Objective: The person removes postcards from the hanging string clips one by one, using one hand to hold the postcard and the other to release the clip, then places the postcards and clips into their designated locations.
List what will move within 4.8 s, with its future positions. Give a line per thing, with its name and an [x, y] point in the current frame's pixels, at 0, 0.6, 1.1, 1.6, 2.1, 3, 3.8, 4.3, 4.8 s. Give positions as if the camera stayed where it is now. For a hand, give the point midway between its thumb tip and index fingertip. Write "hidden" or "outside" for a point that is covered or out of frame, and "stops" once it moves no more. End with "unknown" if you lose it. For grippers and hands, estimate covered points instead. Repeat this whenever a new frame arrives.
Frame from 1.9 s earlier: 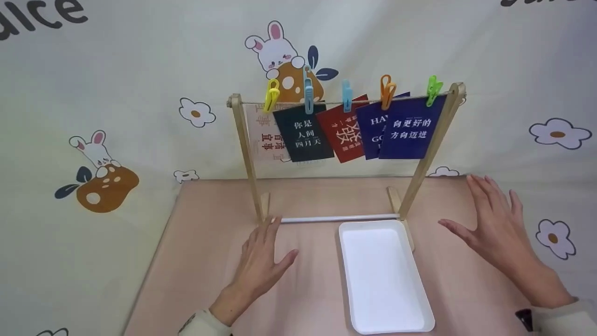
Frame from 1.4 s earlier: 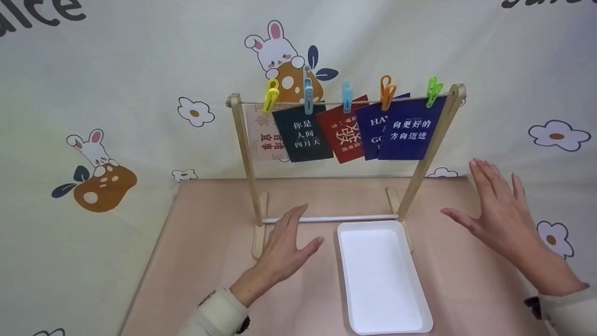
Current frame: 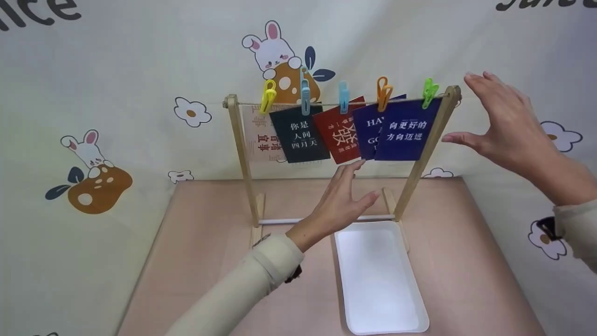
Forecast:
blue postcard with Chinese text: [406, 130] [406, 130] [404, 128] [408, 132] [410, 136] [412, 146] [379, 181] [353, 193] [320, 220]
green clip: [429, 92] [429, 92] [428, 92] [428, 93] [429, 95] [439, 94] [434, 117] [412, 148] [393, 176]
left hand: [367, 178] [382, 154] [378, 145] [383, 148] [385, 156] [387, 165] [356, 198] [331, 213] [302, 240]
right hand: [453, 113] [433, 87] [425, 83] [423, 83] [425, 87] [442, 84] [437, 117] [412, 153] [393, 177]

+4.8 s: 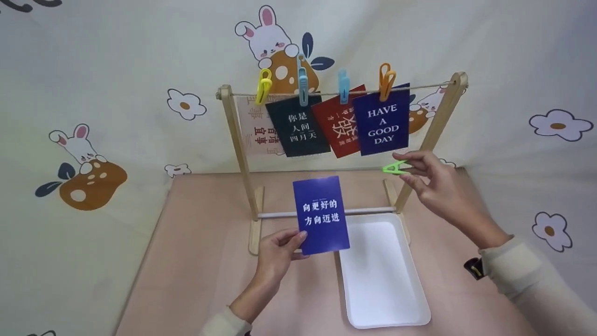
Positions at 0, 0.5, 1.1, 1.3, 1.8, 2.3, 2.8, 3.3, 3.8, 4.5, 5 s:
blue postcard with Chinese text: [321, 215] [298, 232] [297, 249] [298, 252] [301, 254] [300, 254] [303, 255] [303, 255] [303, 255] [312, 259] [312, 259]
green clip: [396, 168] [382, 199] [368, 226] [368, 231] stops
left hand: [302, 235] [285, 254] [283, 265] [286, 270] [288, 271] [289, 273] [287, 273] [287, 272] [285, 272] [296, 265] [314, 246]
right hand: [396, 170] [386, 203] [370, 231] [370, 235] [368, 236] [370, 240] [371, 239] [371, 238] [368, 240] [373, 235] [374, 230]

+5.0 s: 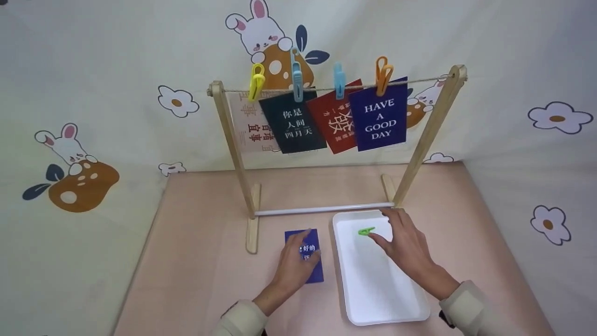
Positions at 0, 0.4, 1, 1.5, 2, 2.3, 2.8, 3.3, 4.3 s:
blue HAVE A GOOD DAY postcard: [380, 114] [380, 114] [380, 114] [380, 114] [380, 114] [380, 114] [380, 114] [378, 114] [382, 126]
left hand: [312, 243] [332, 219] [344, 196] [355, 171] [360, 159] [359, 149] [354, 137] [358, 133] [362, 145]
right hand: [372, 226] [370, 213] [376, 184] [377, 157] [385, 124] [382, 94] [377, 59] [374, 61] [374, 70]

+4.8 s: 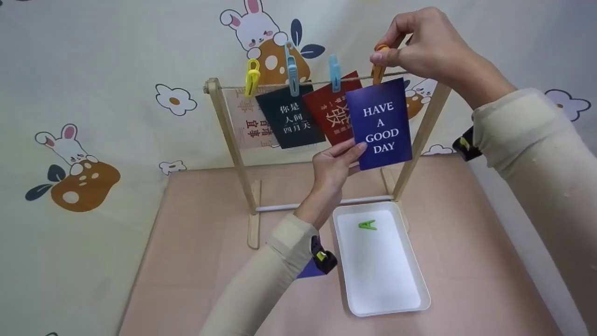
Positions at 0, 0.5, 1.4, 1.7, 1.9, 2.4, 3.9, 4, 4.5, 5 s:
blue HAVE A GOOD DAY postcard: [380, 123] [377, 136] [364, 171] [358, 181] [355, 184] [347, 200] [315, 247] [314, 250] [309, 254] [305, 254]
orange clip: [379, 64] [399, 49] [394, 91] [390, 113] [389, 127] [381, 162] [366, 227] [365, 230] [366, 235] [368, 237]
left hand: [359, 144] [355, 155] [341, 185] [336, 193] [334, 197] [328, 213] [301, 261] [300, 263] [294, 267] [290, 266]
right hand: [373, 58] [396, 41] [400, 89] [395, 112] [395, 128] [382, 164] [367, 231] [367, 233] [369, 237] [372, 238]

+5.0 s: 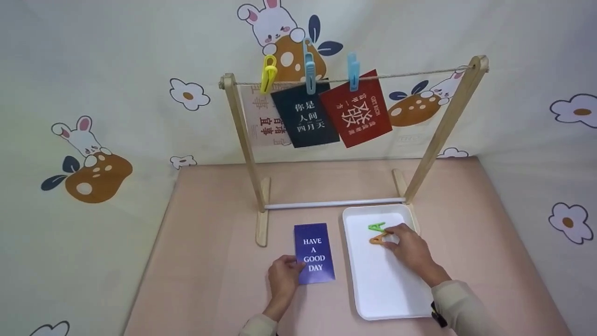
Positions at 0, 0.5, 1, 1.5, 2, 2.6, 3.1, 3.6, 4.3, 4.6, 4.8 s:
left hand: [298, 265] [296, 263] [293, 265] [290, 261] [290, 251] [300, 233] [313, 206] [323, 175] [334, 138] [334, 131] [335, 125]
right hand: [382, 241] [382, 239] [385, 244] [383, 244] [386, 232] [384, 214] [374, 197] [367, 177] [365, 117] [365, 86] [359, 70]

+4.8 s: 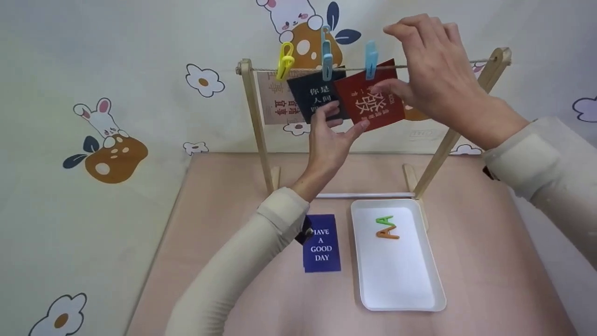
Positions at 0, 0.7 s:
right hand: [377, 59] [369, 41]

